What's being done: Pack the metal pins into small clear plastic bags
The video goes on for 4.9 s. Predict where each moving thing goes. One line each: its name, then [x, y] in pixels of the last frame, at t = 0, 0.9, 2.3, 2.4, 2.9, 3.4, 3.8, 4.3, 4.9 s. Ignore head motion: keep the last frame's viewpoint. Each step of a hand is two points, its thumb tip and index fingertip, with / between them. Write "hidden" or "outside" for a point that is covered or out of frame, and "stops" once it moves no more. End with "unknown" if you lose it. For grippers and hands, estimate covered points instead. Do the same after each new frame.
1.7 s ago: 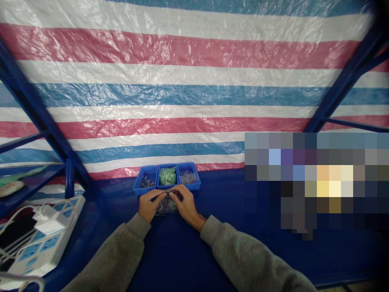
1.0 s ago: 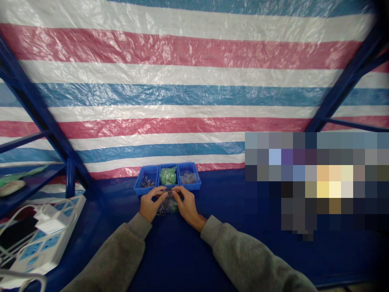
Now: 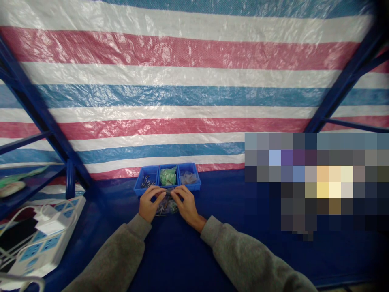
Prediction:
right hand: [174, 193]/[170, 195] [174, 194]/[171, 196] [177, 193]/[173, 186] [176, 195]/[171, 189] [176, 193]/[175, 188] [174, 196]/[171, 192] [181, 187]/[180, 190] [177, 192]/[175, 189] [179, 196]/[177, 198]

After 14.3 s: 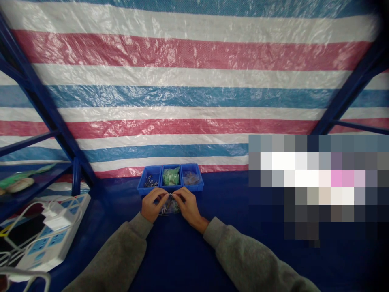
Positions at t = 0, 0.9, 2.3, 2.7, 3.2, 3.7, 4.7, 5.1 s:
left hand: [167, 196]/[168, 196] [166, 194]/[168, 191] [167, 195]/[167, 196] [170, 198]/[171, 199] [172, 199]/[173, 201] stops
right hand: [175, 195]/[172, 197] [180, 192]/[175, 190] [178, 193]/[175, 195] [179, 197]/[177, 182] unknown

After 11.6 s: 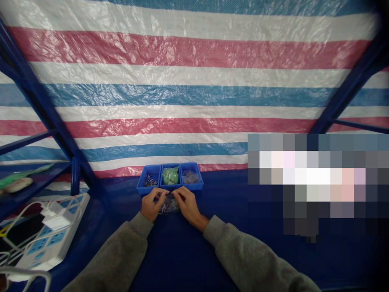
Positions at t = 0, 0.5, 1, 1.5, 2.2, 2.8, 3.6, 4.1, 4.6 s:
small bunch of metal pins: hidden hidden hidden [168, 193] [150, 179] stops
left hand: [165, 194]/[167, 193] [165, 194]/[167, 192] [167, 195]/[169, 194] [166, 194]/[167, 191] [150, 184]/[150, 181] [157, 186]/[158, 186] [158, 187]/[159, 188] [161, 190]/[163, 187] [169, 201]/[168, 199]
right hand: [176, 193]/[172, 196] [177, 192]/[173, 196] [179, 192]/[174, 192] [173, 196]/[171, 197] [177, 193]/[172, 193] [176, 193]/[171, 194] [176, 194]/[171, 195] [174, 197]/[171, 195] [173, 201]/[171, 197]

